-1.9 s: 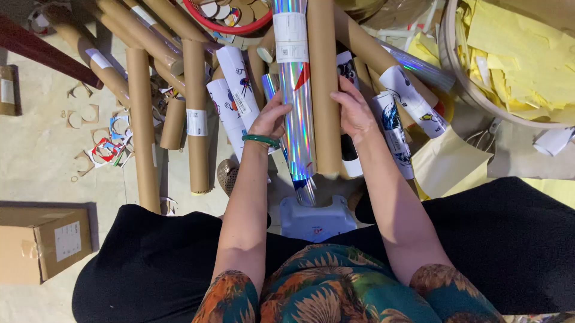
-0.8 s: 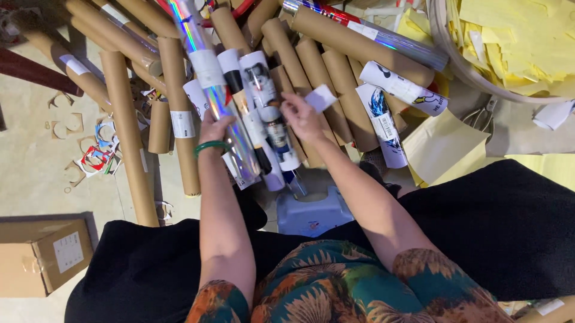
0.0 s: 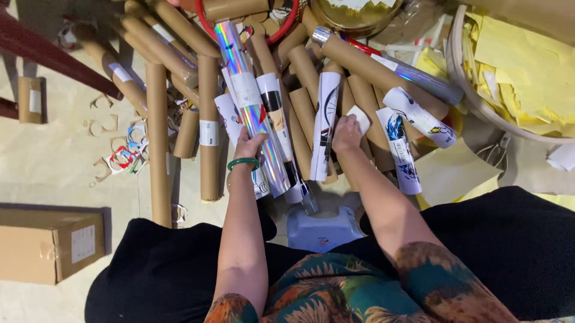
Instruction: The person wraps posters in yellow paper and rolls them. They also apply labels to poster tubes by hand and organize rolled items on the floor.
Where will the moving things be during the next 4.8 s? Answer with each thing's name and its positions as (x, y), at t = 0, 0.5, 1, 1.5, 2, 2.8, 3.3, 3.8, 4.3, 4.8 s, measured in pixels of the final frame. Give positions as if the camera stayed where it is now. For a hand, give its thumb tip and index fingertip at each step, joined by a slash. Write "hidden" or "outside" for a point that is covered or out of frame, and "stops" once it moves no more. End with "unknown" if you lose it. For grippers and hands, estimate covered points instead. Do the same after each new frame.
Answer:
holographic poster roll: (252, 108) (327, 111) (266, 108) (287, 107) (296, 105) (330, 111) (317, 105) (275, 113) (269, 115) (269, 115)
white shipping label: (245, 90) (329, 82) (263, 71) (289, 82) (306, 89) (336, 93) (321, 98) (305, 100) (287, 104) (302, 101)
brown cardboard mailing tube: hidden (389, 92) (395, 108) (321, 114) (320, 108) (323, 130) stops
left hand: (266, 135)/(258, 127) (334, 136)/(327, 120) (277, 125)/(271, 108) (304, 131)/(292, 117) (311, 137)/(288, 119) (311, 154)/(316, 132) (295, 151)/(300, 127) (307, 116)/(295, 103) (290, 100)/(287, 90) (289, 99)/(268, 90)
right hand: (336, 138)/(343, 122) (391, 85)/(394, 75) (401, 105)/(395, 89) (325, 128)/(328, 118) (320, 130)/(328, 117) (326, 97)/(340, 78) (323, 102)/(323, 98) (314, 111)/(311, 98) (319, 110)/(318, 111) (322, 108)/(322, 110)

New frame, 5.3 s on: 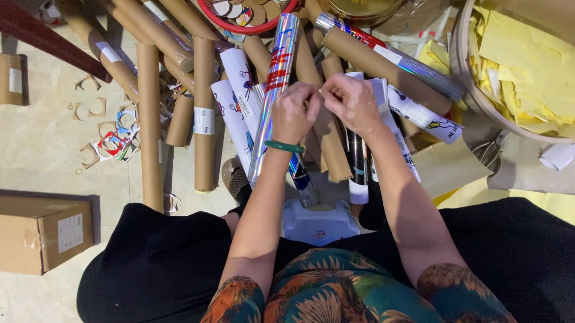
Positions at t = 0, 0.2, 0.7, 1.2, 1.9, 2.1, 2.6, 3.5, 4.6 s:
holographic poster roll: (272, 97) (272, 97) (272, 97) (272, 97) (272, 97) (273, 94) (301, 92) (301, 60) (164, 15)
white shipping label: (316, 93) (303, 87) (302, 86) (318, 91) (319, 97) (318, 95) (324, 99) (334, 107) (334, 107)
brown cardboard mailing tube: (323, 117) (323, 117) (323, 117) (312, 97) (319, 101) (324, 101) (335, 111) stops
left hand: (317, 94)/(317, 89) (276, 86)/(279, 85) (312, 88)/(315, 83) (335, 126)/(321, 103) (330, 127)/(309, 105) (309, 122)/(301, 109) (308, 109)/(284, 81) (277, 37)/(294, 38) outside
right hand: (326, 94)/(327, 91) (370, 70)/(372, 70) (328, 74)/(318, 72) (327, 85)/(331, 74) (320, 88)/(327, 77) (326, 83)/(319, 86) (320, 72)/(320, 60) outside (440, 48)/(394, 49)

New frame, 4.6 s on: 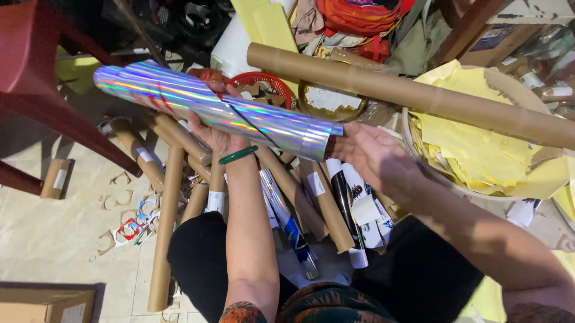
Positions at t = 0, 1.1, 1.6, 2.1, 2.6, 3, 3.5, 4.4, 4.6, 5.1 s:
holographic poster roll: (218, 109) (249, 101) (255, 104) (285, 116) (352, 127) (388, 143) (373, 142) (430, 178) (326, 168) (291, 163)
yellow wrapping paper sheet: (427, 236) (427, 236) (427, 236) (427, 236) (427, 236) (427, 236) (427, 236) (413, 206) (387, 168) (354, 162)
left hand: (188, 112)/(198, 84) (237, 84)/(248, 78) (238, 92)/(251, 77) (274, 104)/(284, 99) (314, 105)/(327, 107) (346, 126)/(354, 129) (351, 128)/(353, 136) (365, 208)/(380, 190) (310, 174)/(324, 165) (283, 173)/(288, 166)
right hand: (348, 125)/(327, 128) (324, 208)/(318, 174) (355, 183)/(332, 159) (346, 215)/(340, 177) (361, 216)/(365, 195) (391, 241)/(392, 214) (414, 259)/(411, 235) (411, 171)/(403, 163) (383, 165)/(392, 120) (407, 167)/(412, 163)

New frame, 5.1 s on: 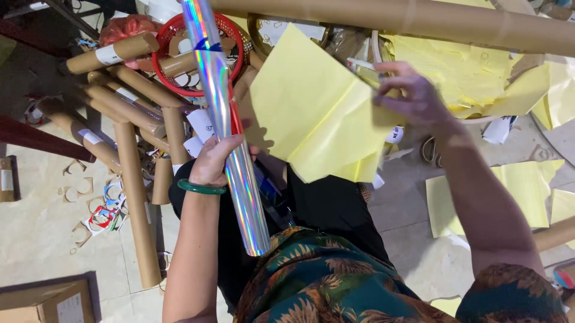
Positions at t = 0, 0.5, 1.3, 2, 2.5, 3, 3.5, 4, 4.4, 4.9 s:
holographic poster roll: (226, 124) (147, 119) (273, 186) (255, 190) (253, 201) (262, 202) (260, 195) (280, 191) (287, 191) (280, 195)
yellow wrapping paper sheet: (316, 108) (344, 184) (250, 171) (296, 169) (277, 187) (274, 186) (269, 181) (277, 162) (273, 164) (265, 170)
left hand: (237, 134)/(244, 124) (150, 100)/(142, 60) (278, 182)/(283, 160) (265, 200)/(260, 167) (258, 211)/(260, 179) (268, 213)/(275, 179) (271, 204)/(269, 174) (294, 200)/(289, 166) (299, 193)/(295, 167) (282, 204)/(286, 173)
right hand: (376, 103)/(381, 97) (290, 116)/(282, 113) (339, 101)/(337, 90) (428, 127)/(436, 94) (372, 123)/(375, 123) (393, 128)/(377, 134) (410, 207)/(409, 203) (382, 138)/(382, 112) (388, 135)/(388, 113) (382, 141)/(388, 113)

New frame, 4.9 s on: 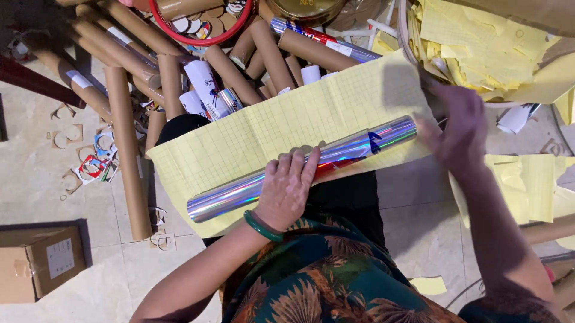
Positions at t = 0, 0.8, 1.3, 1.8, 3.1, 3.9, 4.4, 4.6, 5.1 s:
holographic poster roll: (303, 168) (319, 162) hidden hidden hidden hidden hidden hidden hidden
white shipping label: (301, 101) (301, 101) (301, 101) (301, 101) (301, 101) (301, 101) (301, 101) (301, 101) (311, 119)
brown cardboard mailing tube: (272, 58) (272, 58) (272, 58) (272, 58) (272, 58) (272, 58) (272, 58) (272, 58) (312, 110)
yellow wrapping paper sheet: (292, 139) (311, 139) (283, 138) (282, 146) (234, 83) (187, 72) (168, 85) (165, 78) (102, 66)
left hand: (303, 178)/(313, 145) (190, 190)/(198, 186) (254, 191)/(241, 171) (245, 164)/(246, 150) (274, 92)/(284, 84) (141, 51)/(158, 54) (152, 68)/(162, 70) (160, 64)/(175, 69) (146, 60)/(128, 56)
right hand: (418, 121)/(431, 92) (350, 170)/(345, 165) (333, 151)/(329, 136) (331, 168)/(327, 139) (282, 114)/(292, 102) (260, 112)/(240, 81) (283, 72)/(276, 67) (282, 92)/(278, 90) (295, 104)/(311, 76)

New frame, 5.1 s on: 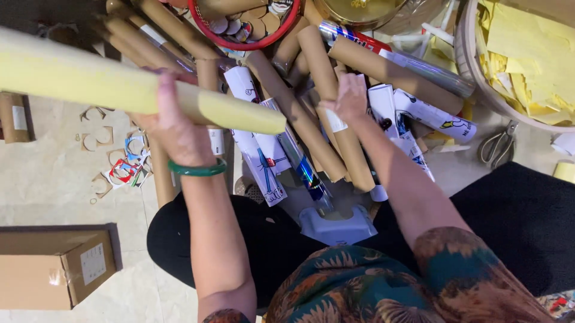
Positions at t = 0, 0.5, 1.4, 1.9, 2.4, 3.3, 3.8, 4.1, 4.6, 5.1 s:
white shipping label: (336, 119) (319, 131) hidden hidden hidden hidden hidden hidden hidden (193, 178)
brown cardboard mailing tube: (337, 109) (320, 106) hidden hidden (261, 225) (283, 215) (296, 213) (308, 205) (282, 155) (182, 162)
yellow wrapping paper sheet: (126, 85) (114, 118) (198, 120) (242, 98) (279, 163) (302, 227) (308, 188) (314, 191) (272, 136) hidden
left hand: (169, 77)/(151, 72) (68, 97)/(84, 92) (281, 195)/(258, 146) (308, 185)/(294, 164) (299, 197)/(286, 164) (312, 206)/(305, 176) (322, 208)/(297, 158) (338, 196)/(274, 144) (298, 159)/(244, 104) (181, 99)/(133, 58)
right hand: (320, 104)/(338, 73) (312, 95)/(312, 64) (296, 199)/(285, 154) (301, 190)/(286, 155) (319, 208)/(290, 136) (300, 268)/(269, 236) (309, 189)/(307, 173) (301, 161)/(291, 141) (328, 142)/(332, 108) (388, 87)/(397, 70)

